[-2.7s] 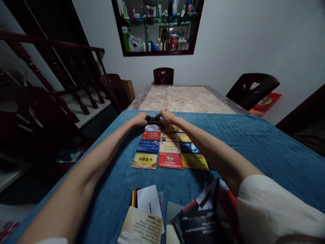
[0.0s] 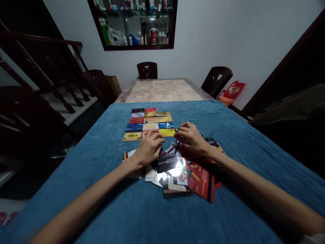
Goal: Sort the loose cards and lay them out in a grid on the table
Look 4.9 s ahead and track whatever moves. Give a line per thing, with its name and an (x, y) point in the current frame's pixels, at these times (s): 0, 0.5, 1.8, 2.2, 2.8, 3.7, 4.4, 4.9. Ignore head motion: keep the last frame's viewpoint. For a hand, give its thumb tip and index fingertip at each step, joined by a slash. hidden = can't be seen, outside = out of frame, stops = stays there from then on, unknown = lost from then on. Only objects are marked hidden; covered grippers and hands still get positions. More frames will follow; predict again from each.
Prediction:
red card with gold text: (194, 152) (194, 152) (197, 147) (198, 146) (194, 144) (195, 142) stops
left hand: (161, 145)/(166, 144) (198, 162)/(199, 156) (198, 158)/(195, 156) (191, 148)/(194, 149) (187, 146)/(193, 145) (183, 147)/(193, 138) (185, 146)/(193, 135) (184, 145)/(190, 133)
right hand: (176, 137)/(173, 138) (204, 147)/(199, 149) (206, 154)/(198, 151) (207, 145)/(200, 144) (205, 145)/(199, 139) (205, 146)/(200, 139) (203, 146)/(199, 135) (202, 148)/(200, 133)

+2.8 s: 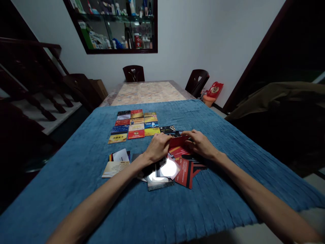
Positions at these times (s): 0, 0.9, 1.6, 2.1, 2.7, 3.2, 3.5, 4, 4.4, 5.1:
red card with gold text: (177, 141) (177, 138) (176, 138) (175, 138) (159, 127) (144, 110) (139, 107) (137, 108) (136, 110) (137, 112)
left hand: (169, 142)/(174, 141) (166, 144)/(175, 135) (167, 143)/(174, 132) (167, 142)/(171, 131) (152, 131)/(156, 123) (138, 116)/(140, 110) (134, 113)/(135, 108) (132, 112)/(133, 110) (132, 114)/(134, 112) (131, 115)/(135, 113)
right hand: (186, 140)/(180, 135) (184, 141)/(180, 135) (183, 141)/(179, 131) (181, 142)/(178, 129) (166, 131)/(162, 121) (150, 114)/(147, 107) (145, 111)/(144, 106) (142, 111)/(140, 107) (141, 112)/(140, 111) (142, 113)/(140, 112)

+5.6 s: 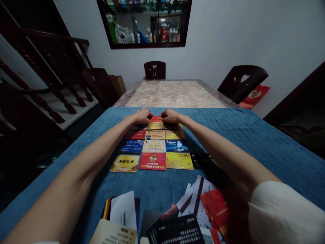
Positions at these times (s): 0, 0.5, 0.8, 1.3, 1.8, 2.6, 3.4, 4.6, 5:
black card with white text: (179, 232) (179, 232) (179, 232) (179, 232) (179, 232) hidden (190, 234) (207, 221) (204, 217)
left hand: (148, 122)/(153, 120) (147, 122)/(153, 120) (148, 122)/(153, 120) (146, 116)/(152, 109) (164, 126)/(168, 124) (228, 225)/(227, 214) outside/(199, 225) (195, 239)/(201, 242) (183, 228)/(200, 225)
right hand: (162, 119)/(161, 118) (162, 121)/(161, 119) (164, 119)/(162, 114) (178, 120)/(173, 115) (200, 130)/(197, 133) (255, 210)/(245, 207) outside (237, 240)/(224, 231) (238, 233)/(224, 221)

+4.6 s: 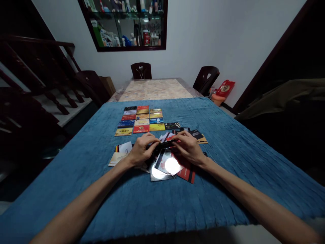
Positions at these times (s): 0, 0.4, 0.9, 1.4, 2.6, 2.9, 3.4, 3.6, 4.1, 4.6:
black card with white text: (166, 144) (165, 143) (164, 144) (163, 142) (165, 140) (163, 139) (152, 124) (145, 116) (133, 105) (129, 105)
left hand: (157, 142)/(160, 144) (154, 143)/(160, 140) (154, 144)/(161, 140) (154, 142)/(161, 139) (156, 146)/(161, 134) (154, 144)/(160, 133) (143, 131)/(149, 120) (136, 123)/(142, 113) (127, 111)/(130, 105) (125, 109)/(126, 106)
right hand: (173, 141)/(170, 141) (175, 141)/(170, 137) (174, 143)/(169, 139) (172, 145)/(166, 136) (174, 144)/(169, 131) (171, 145)/(167, 131) (162, 131)/(156, 119) (155, 122)/(148, 112) (141, 110)/(137, 103) (136, 108)/(132, 103)

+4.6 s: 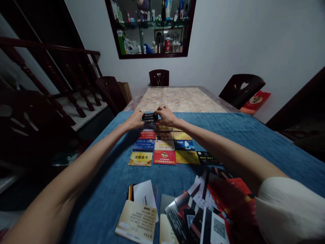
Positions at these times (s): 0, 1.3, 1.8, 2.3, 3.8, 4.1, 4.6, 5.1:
black card with white text: (150, 118) (148, 121) (148, 121) (148, 121) (152, 125) stops
right hand: (157, 122)/(153, 115) (155, 123)/(152, 121) (155, 123)/(152, 121) (155, 122)/(152, 119) (188, 165)/(187, 166) (219, 215)/(207, 211) outside/(206, 236) outside/(208, 226)

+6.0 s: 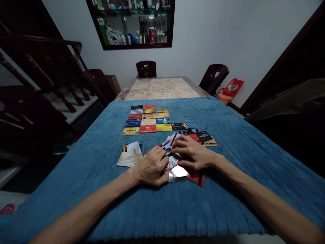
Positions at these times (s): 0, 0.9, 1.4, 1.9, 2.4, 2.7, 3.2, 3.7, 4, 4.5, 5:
red and white card with a heart: (174, 161) (169, 148) (169, 147) (175, 143) (172, 149) (173, 150) (168, 146) (167, 147) (166, 147) (167, 146) (169, 144)
left hand: (168, 170)/(167, 166) (160, 149)/(167, 148) (160, 149)/(166, 147) (162, 149)/(167, 148) (167, 153)/(169, 151) (162, 152)/(168, 147) (160, 150)/(164, 145) (160, 154)/(164, 143) (159, 152)/(163, 142) (160, 152)/(165, 141) (164, 148)/(167, 138)
right hand: (177, 165)/(170, 156) (177, 148)/(173, 149) (175, 148)/(176, 150) (182, 139)/(179, 138) (172, 152)/(170, 151) (175, 149)/(170, 147) (176, 145)/(171, 141) (176, 147)/(170, 141) (175, 152)/(169, 139) (178, 150)/(169, 136) (179, 146)/(173, 136)

